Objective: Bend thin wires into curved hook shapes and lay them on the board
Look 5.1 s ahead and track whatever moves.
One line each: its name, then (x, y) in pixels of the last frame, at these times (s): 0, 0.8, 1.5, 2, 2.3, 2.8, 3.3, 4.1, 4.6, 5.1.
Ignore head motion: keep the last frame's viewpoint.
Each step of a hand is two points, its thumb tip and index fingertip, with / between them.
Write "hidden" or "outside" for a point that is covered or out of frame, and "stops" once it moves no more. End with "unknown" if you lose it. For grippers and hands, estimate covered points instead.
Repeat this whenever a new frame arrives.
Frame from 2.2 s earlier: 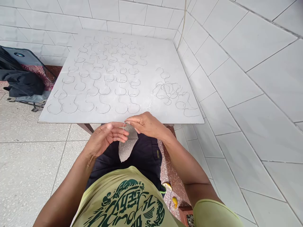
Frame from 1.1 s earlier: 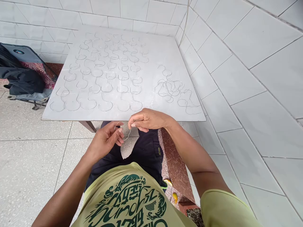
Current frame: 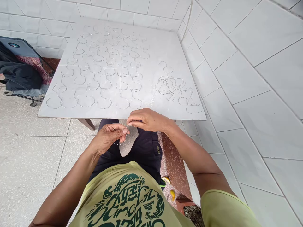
thin curved metal wire: (125, 137) (128, 136) (125, 139) (123, 135) (123, 135) (123, 135) (122, 133) (123, 129) (117, 140) (119, 141)
left hand: (128, 130)/(129, 133) (128, 129)/(129, 133) (128, 132)/(127, 136) (125, 131)/(125, 135) (125, 131)/(124, 135) (124, 133)/(125, 137) (123, 131)/(126, 134) (127, 128)/(131, 126) (123, 124)/(125, 139) (125, 125)/(128, 138)
right hand: (130, 124)/(129, 127) (129, 126)/(129, 129) (133, 127)/(127, 131) (133, 123)/(130, 125) (134, 121)/(127, 124) (133, 121)/(128, 122) (133, 118)/(132, 122) (129, 118)/(133, 123) (129, 123)/(128, 126) (129, 125)/(127, 127)

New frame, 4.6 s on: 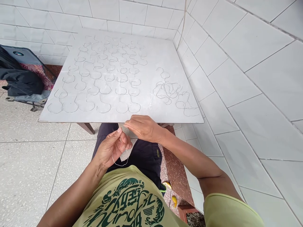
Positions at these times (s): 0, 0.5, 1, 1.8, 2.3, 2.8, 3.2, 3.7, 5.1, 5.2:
thin curved metal wire: (116, 144) (118, 144) (126, 135) (123, 133) (122, 134) (123, 132) (124, 133) (126, 139) (123, 137) (124, 137)
left hand: (122, 128)/(124, 143) (124, 129)/(127, 142) (128, 138)/(133, 135) (123, 132)/(127, 130) (122, 132)/(124, 127) (123, 132)/(123, 131) (123, 130)/(124, 130) (124, 132)/(124, 130) (116, 119)/(123, 123) (118, 123)/(124, 125)
right hand: (128, 126)/(127, 130) (128, 129)/(126, 131) (131, 123)/(130, 125) (131, 123)/(130, 121) (124, 133)/(128, 144) (124, 132)/(128, 142) (126, 130)/(129, 141) (133, 127)/(131, 137) (135, 132)/(136, 142) (136, 131)/(136, 140)

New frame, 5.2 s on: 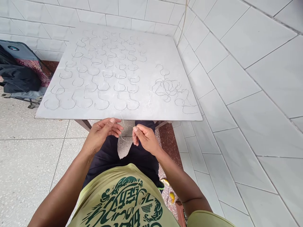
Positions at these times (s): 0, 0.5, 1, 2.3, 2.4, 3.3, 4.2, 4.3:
thin curved metal wire: (122, 134) (128, 131) (145, 108) hidden hidden (143, 65) stops
thin curved metal wire: (160, 68) (160, 68) (160, 68) (160, 68) (160, 68) (160, 68) (180, 62) (180, 64)
left hand: (116, 119)/(122, 122) (124, 128)/(125, 127) (115, 132)/(115, 132) (107, 132)/(109, 131) (107, 132)/(109, 131) (109, 130)/(109, 129) stops
right hand: (135, 128)/(135, 137) (135, 125)/(136, 132) (149, 104)/(148, 110) unknown

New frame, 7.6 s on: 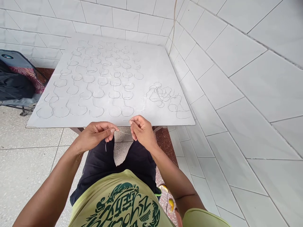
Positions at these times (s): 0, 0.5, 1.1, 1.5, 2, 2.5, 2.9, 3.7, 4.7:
thin curved metal wire: (121, 132) (119, 127) (121, 132) (120, 129) (121, 129) (122, 134) (121, 135) (121, 135) (122, 140)
left hand: (116, 131)/(120, 130) (118, 127)/(122, 128) (116, 135)/(124, 135) (116, 132)/(119, 132) (117, 131)/(119, 132) (118, 131)/(119, 134) (115, 130)/(119, 129) (118, 136)/(120, 130) (122, 138)/(125, 140)
right hand: (129, 121)/(130, 125) (127, 126)/(125, 132) (123, 131)/(127, 136) (125, 128)/(128, 135) (123, 130)/(128, 137) (130, 128)/(126, 134) (130, 127)/(123, 131) (129, 129)/(123, 134) (127, 133)/(121, 125)

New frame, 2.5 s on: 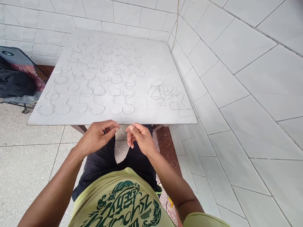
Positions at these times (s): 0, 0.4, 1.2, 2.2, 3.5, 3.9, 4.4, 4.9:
thin curved metal wire: (123, 132) (121, 133) (122, 133) (123, 138) (117, 142) (121, 141) stops
left hand: (118, 129)/(120, 132) (116, 128)/(119, 126) (119, 134)/(120, 128) (123, 136)/(126, 138) (113, 131)/(116, 133) (113, 130)/(115, 134) (117, 131)/(116, 136) (116, 131)/(116, 135)
right hand: (131, 126)/(127, 132) (131, 125)/(124, 129) (130, 127)/(123, 132) (127, 131)/(122, 123) (130, 135)/(122, 140) (130, 134)/(125, 137) (134, 141)/(128, 148) (131, 133)/(132, 138)

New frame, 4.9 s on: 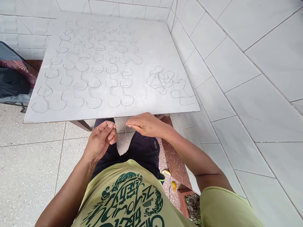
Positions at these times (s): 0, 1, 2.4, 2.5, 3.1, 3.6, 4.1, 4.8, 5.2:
thin curved metal wire: (122, 132) (120, 134) (127, 134) (127, 134) (128, 136) stops
left hand: (115, 124)/(115, 129) (117, 122)/(120, 125) (128, 132)/(128, 132) (128, 132)/(128, 132) (130, 137)/(129, 138) (130, 136)/(129, 137) (129, 136)/(129, 138) (127, 136)/(128, 135) (128, 138)/(128, 138)
right hand: (130, 125)/(132, 130) (131, 130)/(127, 135) (129, 125)/(128, 129) (129, 125)/(126, 127) (134, 129)/(126, 130) (136, 127)/(128, 129) (134, 129)/(127, 130) (134, 131)/(126, 132) (134, 129)/(131, 130)

